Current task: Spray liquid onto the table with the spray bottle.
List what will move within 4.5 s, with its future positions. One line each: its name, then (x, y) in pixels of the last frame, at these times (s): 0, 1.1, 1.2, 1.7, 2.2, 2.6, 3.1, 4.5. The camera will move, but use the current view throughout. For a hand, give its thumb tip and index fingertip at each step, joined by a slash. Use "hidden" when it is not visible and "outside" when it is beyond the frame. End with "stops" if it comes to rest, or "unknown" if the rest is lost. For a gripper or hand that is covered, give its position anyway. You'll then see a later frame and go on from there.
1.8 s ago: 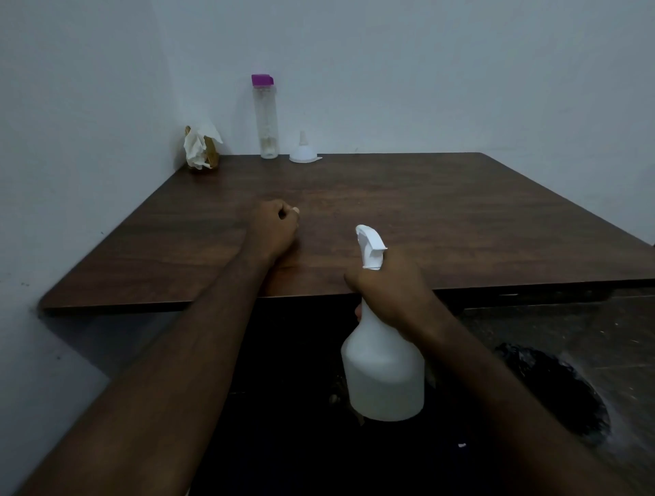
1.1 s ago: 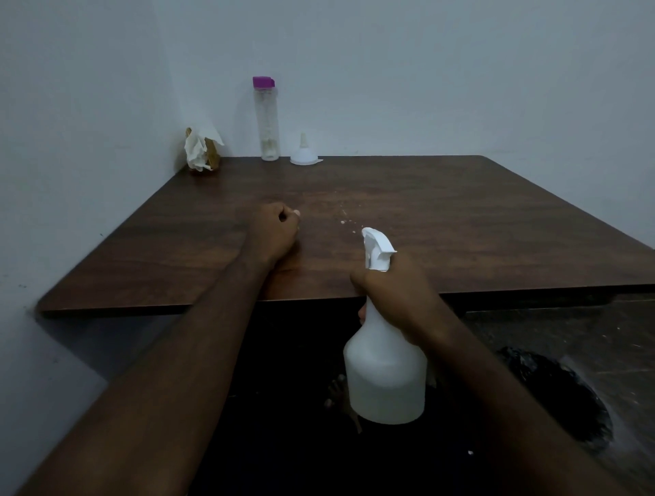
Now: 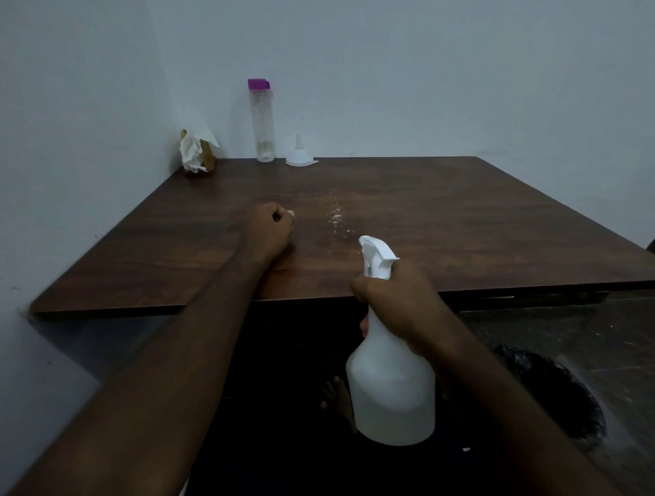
white translucent spray bottle: (388, 356) (384, 343) (383, 344) (397, 358) (396, 360) (392, 356) (392, 348) (401, 359)
left hand: (291, 210)/(291, 224) (362, 210)/(378, 227) (362, 210)/(378, 226) (271, 182)/(280, 204) (339, 203)/(340, 235) (379, 221)/(374, 237) (372, 220)/(378, 228) (280, 176)/(296, 206)
right hand: (363, 290)/(369, 297) (355, 271)/(352, 267) (353, 269)/(352, 271) (371, 293)/(369, 289) (367, 295)/(369, 302) (365, 289)/(364, 290) (365, 279)/(366, 275) (376, 293)/(371, 282)

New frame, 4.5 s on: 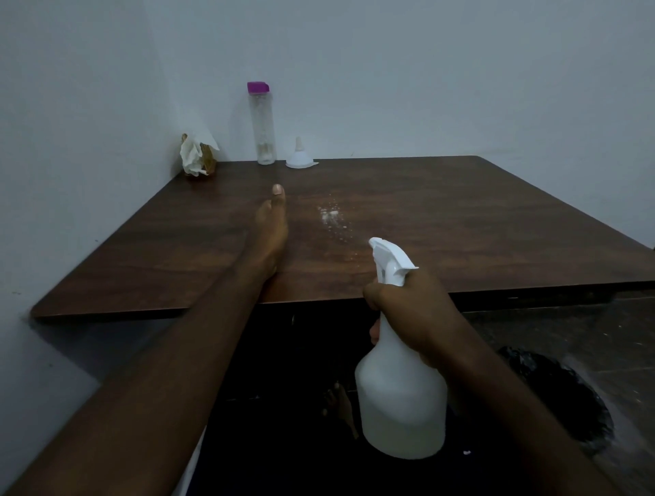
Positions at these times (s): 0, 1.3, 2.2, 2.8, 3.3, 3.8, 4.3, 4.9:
left hand: (277, 179)/(294, 208) (298, 184)/(305, 217) (297, 183)/(307, 218) (284, 167)/(322, 195) (284, 169)/(318, 197) (278, 176)/(305, 198) (301, 190)/(308, 211) (302, 193)/(310, 212)
right hand: (373, 296)/(368, 285) (374, 303)/(370, 290) (373, 307)/(370, 296) (366, 308)/(366, 301) (372, 306)/(374, 292) (376, 306)/(371, 302) (375, 304)/(373, 297) (374, 308)/(376, 310)

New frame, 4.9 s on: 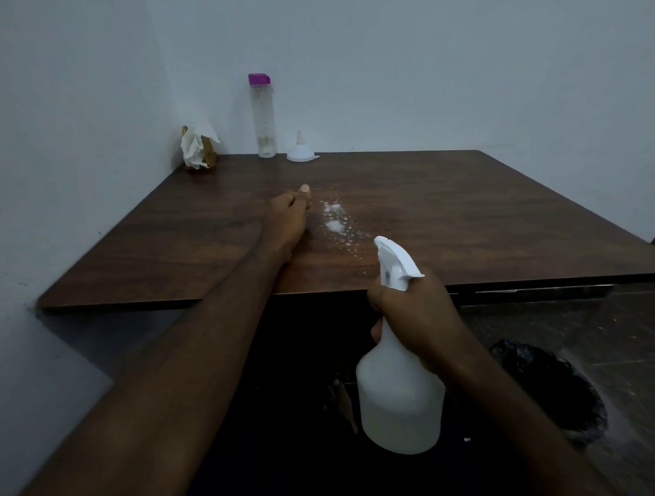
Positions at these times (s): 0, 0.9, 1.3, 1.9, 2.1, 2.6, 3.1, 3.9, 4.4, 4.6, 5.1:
white translucent spray bottle: (399, 359) (391, 350) (393, 356) (398, 364) (401, 368) (400, 371) (393, 364) (409, 371) (414, 374) (415, 372) (413, 366)
left hand: (305, 186)/(313, 205) (372, 218)/(377, 233) (382, 221)/(378, 246) (286, 176)/(303, 196) (289, 177)/(305, 196) (294, 179)/(311, 198) (298, 183)/(314, 208) stops
right hand: (378, 299)/(379, 301) (369, 289)/(365, 279) (370, 292)/(369, 289) (375, 307)/(379, 308) (379, 308)/(380, 304) (379, 312)/(381, 310) (372, 307)/(372, 305) (388, 314)/(386, 306) (391, 316)/(385, 309) (390, 313)/(384, 303) (389, 309)/(382, 295)

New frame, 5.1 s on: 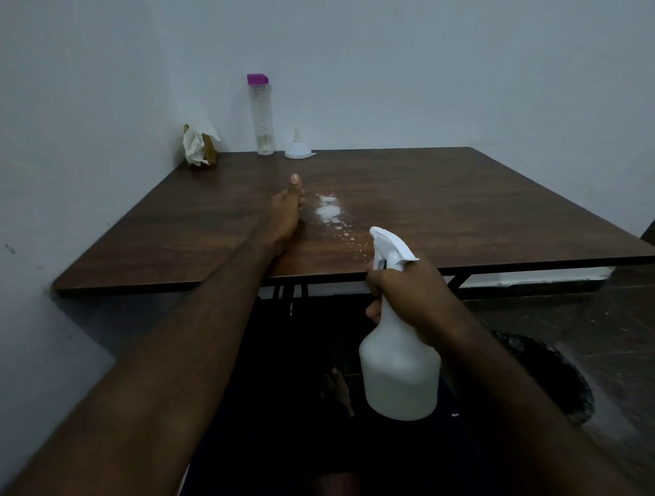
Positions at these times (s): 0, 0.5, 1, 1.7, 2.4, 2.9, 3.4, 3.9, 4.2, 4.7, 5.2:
white translucent spray bottle: (398, 337) (397, 337) (403, 344) (400, 347) (405, 353) (404, 350) (405, 354) (402, 337) (412, 210) (368, 141) (363, 134)
left hand: (296, 173)/(309, 202) (296, 174)/(310, 200) (295, 173)/(311, 200) (297, 171)/(309, 202) (292, 172)/(311, 199) (292, 172)/(312, 199) (293, 172)/(312, 200) (296, 170)/(314, 201) (296, 150)/(304, 176) (332, 165)/(326, 158) (342, 155)/(341, 158)
right hand: (376, 286)/(370, 274) (377, 289)/(372, 281) (384, 296)/(379, 290) (374, 298)/(367, 290) (382, 301)/(379, 297) (381, 298)/(374, 293) (385, 302)/(384, 303) (378, 289)/(372, 281) (384, 164)/(389, 135) (356, 128)/(355, 116) (349, 140)/(359, 137)

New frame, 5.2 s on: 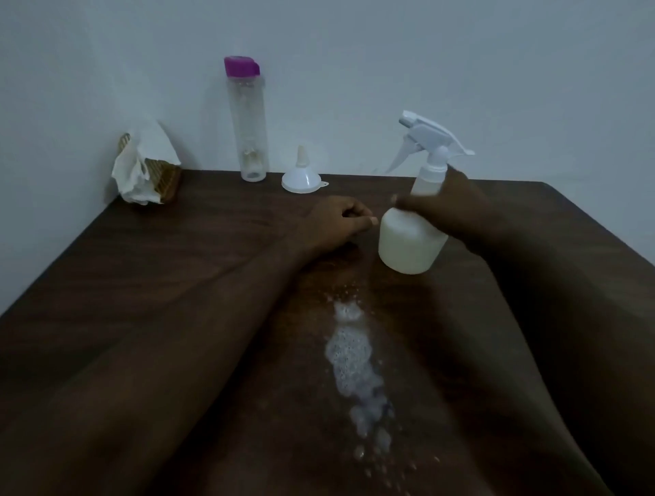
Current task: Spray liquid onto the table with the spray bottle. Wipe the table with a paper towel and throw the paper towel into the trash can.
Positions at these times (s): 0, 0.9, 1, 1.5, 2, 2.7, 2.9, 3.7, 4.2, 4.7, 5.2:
white translucent spray bottle: (422, 202) (397, 146) stops
white paper towel: (154, 145) (154, 145) (154, 145) (154, 145) (154, 145) (154, 145) (149, 141) (262, 235) (392, 400) (397, 459) (395, 322)
left hand: (375, 218)/(371, 218) (376, 190)/(376, 180) (377, 190)/(376, 180) (336, 206)/(335, 208) (216, 235)/(221, 237) (155, 201)/(163, 195) (153, 201)/(157, 194) (232, 246)/(228, 228) (359, 400)/(332, 330) (294, 337)/(306, 355) (213, 306)/(251, 284)
right hand: (390, 202)/(408, 195) (387, 139)/(408, 142) (386, 137)/(408, 142) (378, 191)/(400, 192) (233, 223)/(233, 236) (159, 131)/(153, 153) (152, 108)/(143, 128) (287, 224)/(279, 207) (443, 406)/(447, 403) outside/(341, 414) (367, 324)/(370, 300)

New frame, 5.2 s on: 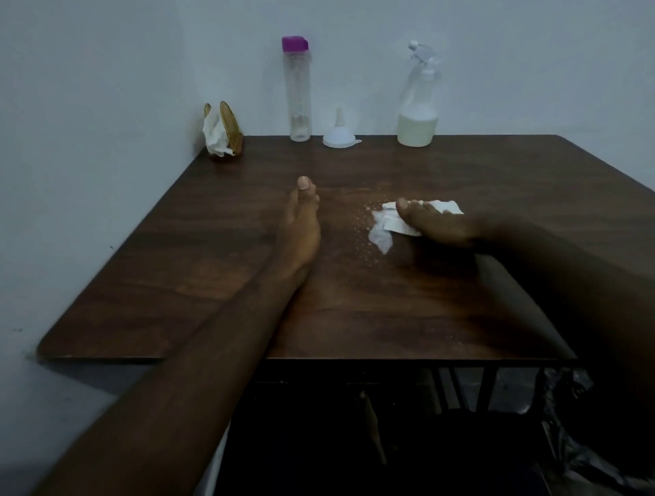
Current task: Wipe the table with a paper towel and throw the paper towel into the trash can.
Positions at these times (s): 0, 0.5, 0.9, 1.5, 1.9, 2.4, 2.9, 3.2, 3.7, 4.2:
white paper towel: (418, 217) (373, 257) (394, 279) (430, 261) (424, 206) (351, 198) (355, 291) (414, 268) (315, 204) (476, 263)
left hand: (301, 175)/(315, 183) (285, 176)/(306, 182) (293, 174)/(313, 183) (317, 170)/(320, 182) (307, 152)/(312, 170) (266, 161)/(287, 169) (268, 162)/(302, 174) (257, 169)/(292, 179) (235, 175)/(277, 188) (255, 177)/(291, 193)
right hand: (397, 202)/(399, 203) (377, 276)/(356, 261) (372, 244)/(400, 260) (413, 233)/(422, 253) (388, 203)/(407, 205) (345, 167)/(350, 186) (352, 308)/(341, 258) (404, 280)/(420, 242) (310, 207)/(316, 189) (477, 268)/(479, 244)

